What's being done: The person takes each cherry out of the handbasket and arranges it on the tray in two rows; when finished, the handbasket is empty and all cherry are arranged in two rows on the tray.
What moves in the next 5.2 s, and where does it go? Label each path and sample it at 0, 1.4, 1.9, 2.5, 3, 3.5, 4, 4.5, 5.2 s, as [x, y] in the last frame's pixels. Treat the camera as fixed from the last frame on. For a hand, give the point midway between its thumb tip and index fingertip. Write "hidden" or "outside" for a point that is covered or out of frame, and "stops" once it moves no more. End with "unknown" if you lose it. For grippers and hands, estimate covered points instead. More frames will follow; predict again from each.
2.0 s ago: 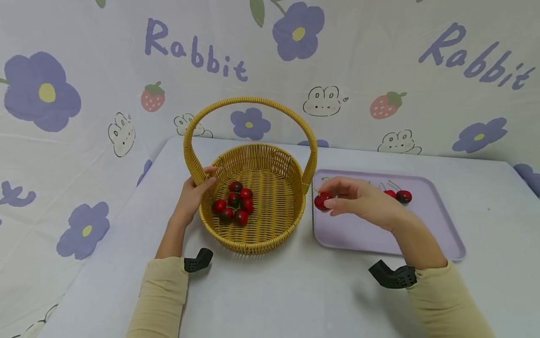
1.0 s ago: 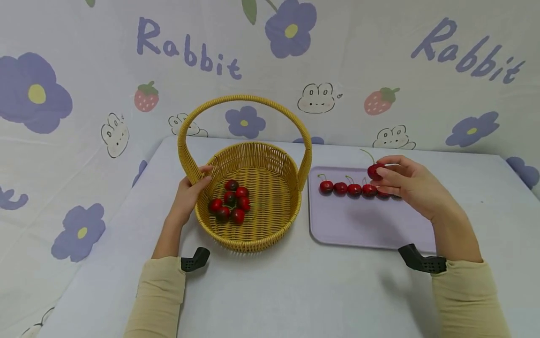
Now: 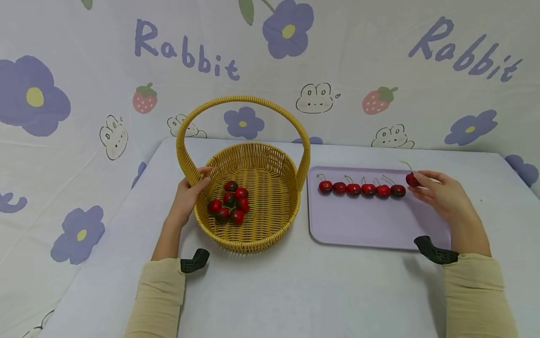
red cherry with stem: [413, 179] [413, 192] stops
right hand: [404, 173] [406, 184] stops

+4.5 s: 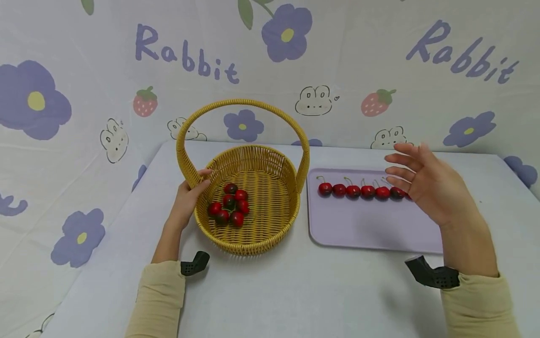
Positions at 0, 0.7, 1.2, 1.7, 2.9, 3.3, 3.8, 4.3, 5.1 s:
red cherry with stem: [237, 219] [237, 219] [237, 219] [237, 219] [233, 237] [231, 235] [235, 213] [249, 199] [280, 204]
right hand: [396, 150] [323, 180] [287, 189] [260, 192] [236, 221] [233, 230] [239, 206] [252, 194] [279, 195]

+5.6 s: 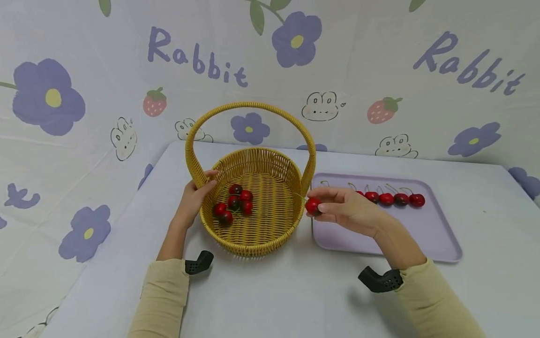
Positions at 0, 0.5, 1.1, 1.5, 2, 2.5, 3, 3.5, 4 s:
red cherry with stem: [313, 207] [334, 207] [332, 217] stops
right hand: [313, 199] [333, 202] [328, 212] [326, 211] [327, 208] [328, 206] [339, 196] [328, 192] [296, 191]

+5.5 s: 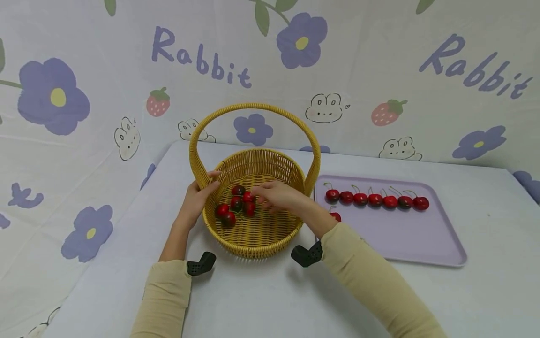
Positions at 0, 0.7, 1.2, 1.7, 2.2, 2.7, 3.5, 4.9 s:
red cherry with stem: [249, 208] [249, 208] [247, 209] [250, 203] [255, 199] [267, 202] [313, 223] [351, 217]
right hand: [258, 190] [251, 204] [249, 207] [251, 199] [258, 195] [271, 196] [312, 216] [347, 211]

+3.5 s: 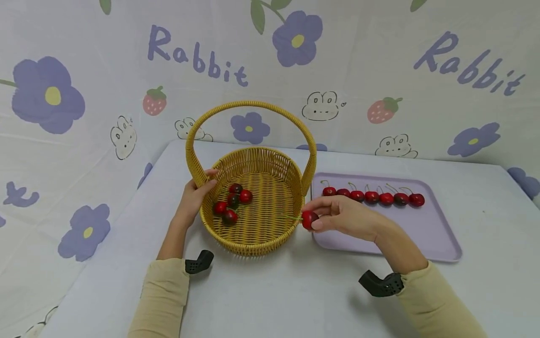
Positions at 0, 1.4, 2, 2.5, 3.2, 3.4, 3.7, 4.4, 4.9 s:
red cherry with stem: [310, 220] [348, 214] [346, 218] stops
right hand: [309, 213] [344, 208] [342, 212] [341, 211] [342, 210] [342, 210] [344, 207] [359, 189] [355, 185]

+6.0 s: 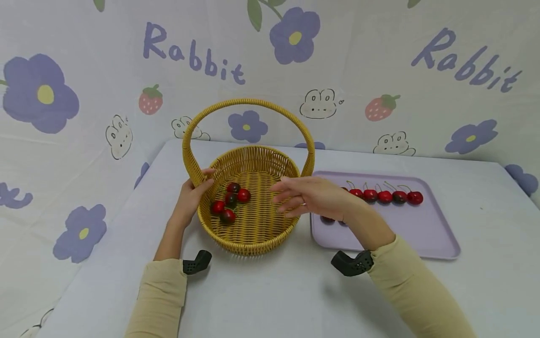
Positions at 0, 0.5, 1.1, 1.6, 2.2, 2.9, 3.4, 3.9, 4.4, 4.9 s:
red cherry with stem: [228, 217] [228, 217] [228, 217] [228, 217] [222, 227] [224, 227] [237, 223] [251, 216] [271, 214] [296, 217]
right hand: [281, 185] [255, 192] [245, 198] [240, 202] [231, 212] [229, 224] [240, 217] [254, 210] [274, 209] [298, 211]

